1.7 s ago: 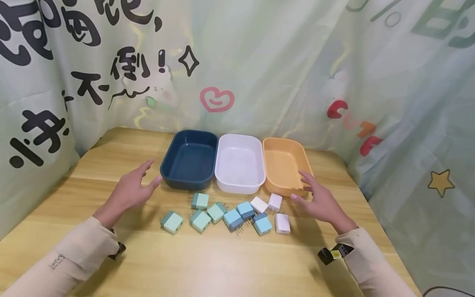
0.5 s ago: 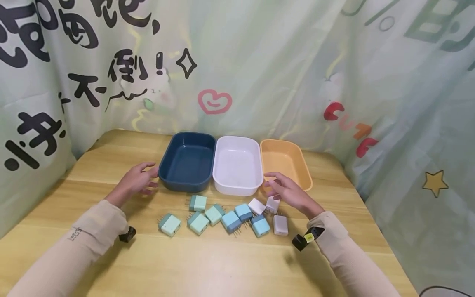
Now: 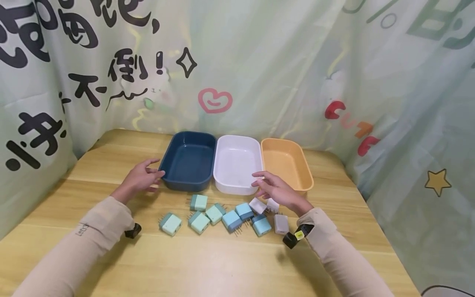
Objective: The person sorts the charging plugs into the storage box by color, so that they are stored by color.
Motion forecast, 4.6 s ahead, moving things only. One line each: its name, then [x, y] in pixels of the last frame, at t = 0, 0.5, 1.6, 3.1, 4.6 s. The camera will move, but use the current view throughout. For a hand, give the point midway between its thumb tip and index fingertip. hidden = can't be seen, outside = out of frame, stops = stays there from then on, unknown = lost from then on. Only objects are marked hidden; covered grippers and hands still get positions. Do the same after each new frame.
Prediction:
right hand: [259, 179] [248, 182] [226, 193] [218, 214] [218, 214]

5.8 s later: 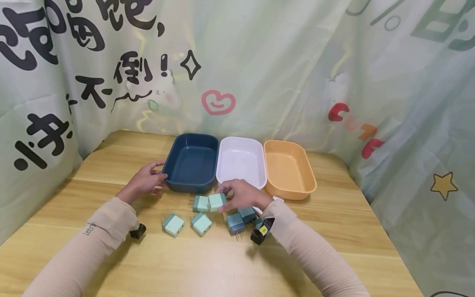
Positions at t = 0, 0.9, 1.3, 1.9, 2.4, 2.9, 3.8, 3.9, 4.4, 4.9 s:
mint green charging plug: [217, 201] [214, 194] [212, 191] [209, 187] [208, 182] [204, 176] [199, 168] [199, 167] [195, 164] [191, 164]
right hand: [221, 204] [218, 197] [216, 195] [212, 190] [211, 185] [208, 178] [203, 170] [203, 169] [198, 166] [195, 164]

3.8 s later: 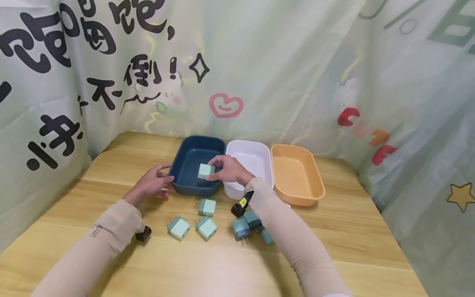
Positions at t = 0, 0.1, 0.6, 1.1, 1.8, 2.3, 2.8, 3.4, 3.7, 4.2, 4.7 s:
mint green charging plug: [206, 171] [205, 170] [201, 167] [198, 166] [197, 169] [199, 181] stops
right hand: [210, 173] [209, 172] [205, 168] [202, 167] [201, 167] [205, 165] [211, 164] [217, 172] [218, 179] [218, 194] [217, 203]

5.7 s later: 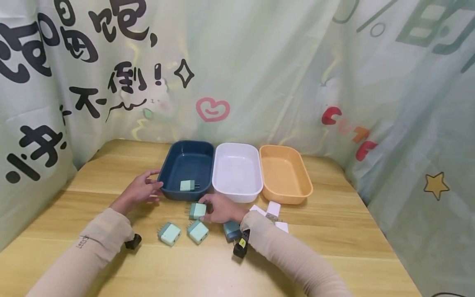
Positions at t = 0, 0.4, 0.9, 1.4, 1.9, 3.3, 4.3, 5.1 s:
mint green charging plug: [197, 211] [198, 210] [198, 211] [198, 209] [198, 208] [192, 189] [192, 175] [189, 170]
right hand: [203, 212] [203, 212] [203, 212] [203, 211] [202, 210] [196, 190] [196, 177] [193, 171]

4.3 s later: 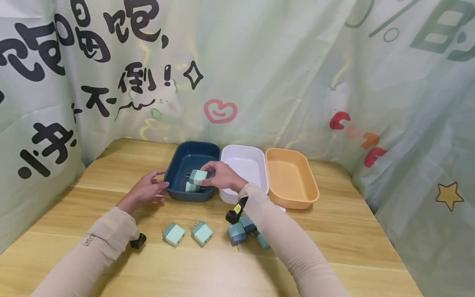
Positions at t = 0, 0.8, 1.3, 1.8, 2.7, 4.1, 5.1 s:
mint green charging plug: [198, 177] [195, 171] [196, 168] [196, 167] [193, 175] stops
right hand: [203, 178] [200, 172] [200, 169] [200, 168] [204, 169] [209, 204] [209, 234]

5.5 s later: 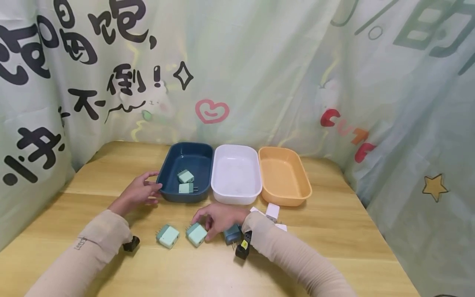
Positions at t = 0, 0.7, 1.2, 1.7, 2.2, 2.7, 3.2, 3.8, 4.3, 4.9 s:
mint green charging plug: [197, 234] [199, 228] [200, 221] [199, 213] [198, 206] [197, 199] [195, 191] [195, 180] [195, 174] [196, 171]
right hand: [202, 234] [205, 229] [206, 223] [205, 215] [204, 207] [202, 200] [201, 191] [200, 180] [201, 174] [201, 170]

